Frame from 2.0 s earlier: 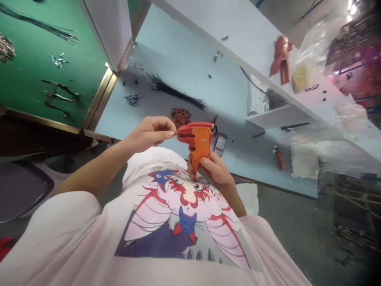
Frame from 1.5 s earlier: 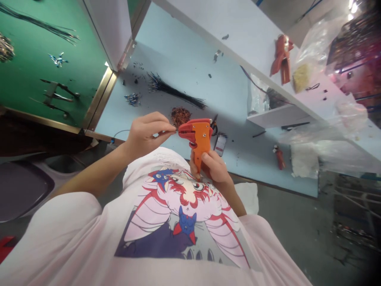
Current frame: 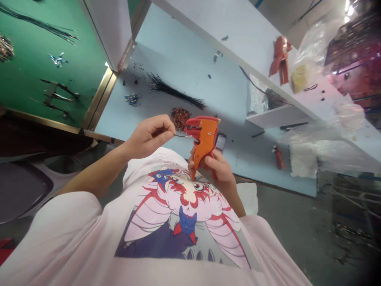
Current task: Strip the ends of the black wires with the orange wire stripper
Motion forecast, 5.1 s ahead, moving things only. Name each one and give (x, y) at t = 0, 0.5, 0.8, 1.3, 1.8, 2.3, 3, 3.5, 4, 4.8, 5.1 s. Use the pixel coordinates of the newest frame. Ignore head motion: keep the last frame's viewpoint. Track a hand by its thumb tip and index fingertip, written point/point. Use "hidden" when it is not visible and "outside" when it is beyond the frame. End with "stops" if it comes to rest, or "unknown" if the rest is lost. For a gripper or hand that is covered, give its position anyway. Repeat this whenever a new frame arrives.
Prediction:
orange wire stripper: (205, 139) (201, 142) (201, 141) (200, 141) (196, 136) (195, 127) (180, 139) (180, 139) (180, 139) (173, 138) (202, 120)
single black wire: (176, 135) (176, 132) (175, 131) (174, 132) (162, 128) (169, 118) (171, 126) (167, 130) (129, 115) (150, 108) (157, 106)
left hand: (173, 135)/(171, 136) (175, 132)/(171, 136) (174, 131)/(171, 134) (173, 132)/(171, 134) (172, 130)/(172, 130) (171, 120)/(171, 122) (172, 128)/(170, 130) (167, 131)/(166, 132) (132, 117)/(129, 117) (154, 108)/(150, 110) (158, 110)/(156, 108)
right hand: (205, 157)/(194, 153) (200, 161)/(191, 159) (199, 159)/(191, 160) (200, 159)/(190, 160) (192, 151)/(190, 156) (188, 141)/(187, 136) (178, 132)/(183, 120) (175, 129)/(173, 129) (191, 131)/(189, 131) (172, 146)/(174, 140) (183, 136)/(175, 130)

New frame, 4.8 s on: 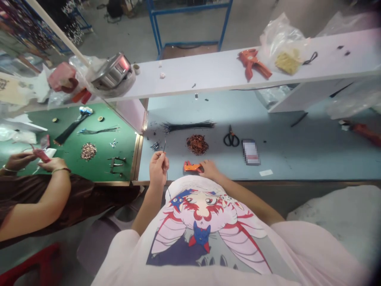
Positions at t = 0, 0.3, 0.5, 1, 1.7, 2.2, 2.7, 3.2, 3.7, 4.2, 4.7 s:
orange wire stripper: (192, 168) (197, 151) (209, 149) (219, 160) (213, 162) (209, 155) (210, 149) (210, 151) (209, 154) (203, 149) (208, 153)
single black wire: (163, 154) (167, 151) (176, 153) (188, 156) (197, 158) (196, 154) (197, 153) (196, 154) (198, 156) (194, 151) (173, 161)
left hand: (165, 153)/(164, 155) (168, 154)/(167, 152) (177, 154)/(177, 153) (190, 156)/(191, 157) (196, 162)/(202, 160) (195, 158)/(201, 158) (197, 157)/(200, 156) (197, 156)/(197, 155) (201, 159)/(199, 158) (197, 152)/(196, 152) (179, 148)/(179, 148)
right hand: (200, 172)/(200, 166) (200, 162)/(193, 159) (208, 157)/(194, 156) (214, 158)/(195, 166) (217, 159)/(201, 170) (214, 159)/(204, 168) (214, 157)/(200, 164) (212, 157)/(198, 167) (212, 159)/(198, 168) (209, 154)/(200, 160) (210, 153)/(206, 159)

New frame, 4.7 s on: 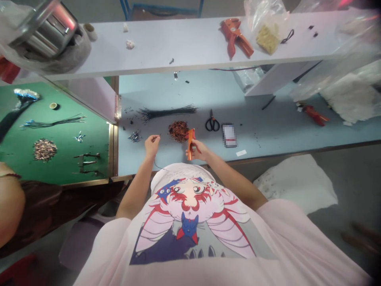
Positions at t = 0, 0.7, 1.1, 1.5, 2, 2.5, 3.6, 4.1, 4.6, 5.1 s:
orange wire stripper: (190, 142) (194, 150) (193, 140) (193, 150) (201, 158) (197, 161) (195, 160) stops
single black wire: (155, 153) (153, 144) (156, 151) (159, 157) (166, 162) (168, 161) (164, 161) (164, 160) (168, 158) (164, 160)
left hand: (160, 138)/(160, 137) (155, 145)/(154, 144) (158, 152)/(158, 151) (162, 158)/(161, 160) (167, 162)/(167, 164) (167, 163)/(169, 165) (169, 160)/(171, 161) (169, 160)/(170, 158) (169, 159)/(169, 162) (168, 161)/(169, 159)
right hand: (192, 140)/(189, 146) (194, 158)/(197, 155) (196, 148)/(189, 147) (196, 162)/(187, 159) (200, 184)/(191, 170) (197, 183)/(189, 172) (196, 179)/(193, 175) (194, 174)/(196, 178) (196, 177)/(190, 172) (192, 173)/(194, 176)

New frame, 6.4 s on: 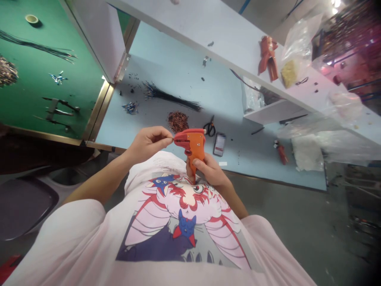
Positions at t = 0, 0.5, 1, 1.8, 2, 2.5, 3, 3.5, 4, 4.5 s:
orange wire stripper: (196, 147) (192, 147) (196, 145) (193, 146) (192, 146) (191, 146) (191, 145) (192, 145) (195, 145) (209, 132)
single black wire: (172, 138) (162, 136) (171, 140) (163, 138) (163, 139) (164, 139) (164, 138) (163, 138) (163, 136) (179, 146)
left hand: (173, 141)/(172, 141) (166, 138)/(167, 138) (169, 140)/(168, 142) (167, 140)/(169, 141) (166, 140)/(168, 143) (167, 139)/(168, 139) (167, 139)/(169, 139) (167, 139)/(169, 138) (166, 137)/(167, 138) (174, 147)/(174, 149)
right hand: (192, 160)/(189, 168) (192, 157)/(190, 162) (194, 161)/(186, 159) (191, 164)/(185, 159) (190, 163)/(185, 159) (188, 162)/(185, 160) (187, 159)/(187, 163) (187, 158)/(188, 166) (194, 162)/(186, 155) (185, 146)/(188, 143)

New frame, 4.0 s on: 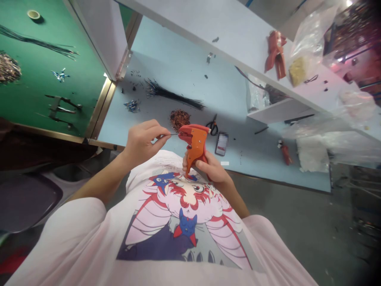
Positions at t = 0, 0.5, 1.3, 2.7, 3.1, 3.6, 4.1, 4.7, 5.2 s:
orange wire stripper: (197, 145) (212, 132) (199, 139) (198, 145) (197, 146) (197, 145) (198, 146) (194, 148) (193, 145)
single black wire: (165, 136) (181, 145) (164, 128) (174, 136) (173, 139) (163, 140) (172, 142) (169, 144) (168, 142)
left hand: (168, 137)/(169, 137) (176, 147)/(176, 148) (169, 129)/(169, 128) (175, 136)/(172, 140) (175, 137)/(171, 140) (170, 141)/(172, 142) (171, 142)/(170, 144) (170, 143)/(166, 144) (170, 142)/(167, 143)
right hand: (196, 163)/(188, 155) (187, 146)/(191, 142) (194, 161)/(190, 148) (195, 169)/(189, 159) (191, 166)/(190, 165) (195, 168)/(190, 164) (191, 168)/(189, 166) (192, 170)/(189, 167) (189, 165)/(192, 171)

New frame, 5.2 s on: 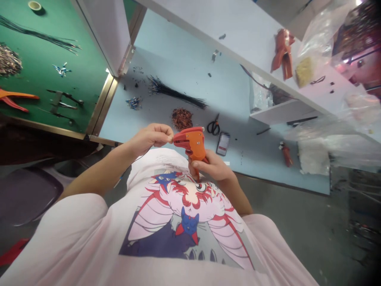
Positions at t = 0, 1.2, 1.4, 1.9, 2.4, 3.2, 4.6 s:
single black wire: (171, 141) (175, 140) (175, 140) (173, 135) (165, 134) (172, 140) (166, 140)
right hand: (192, 165)/(194, 170) (198, 167)/(191, 162) (197, 167)/(189, 162) (191, 160)/(190, 162) (193, 163)/(189, 162) (191, 160)/(190, 164) (192, 156)/(191, 162)

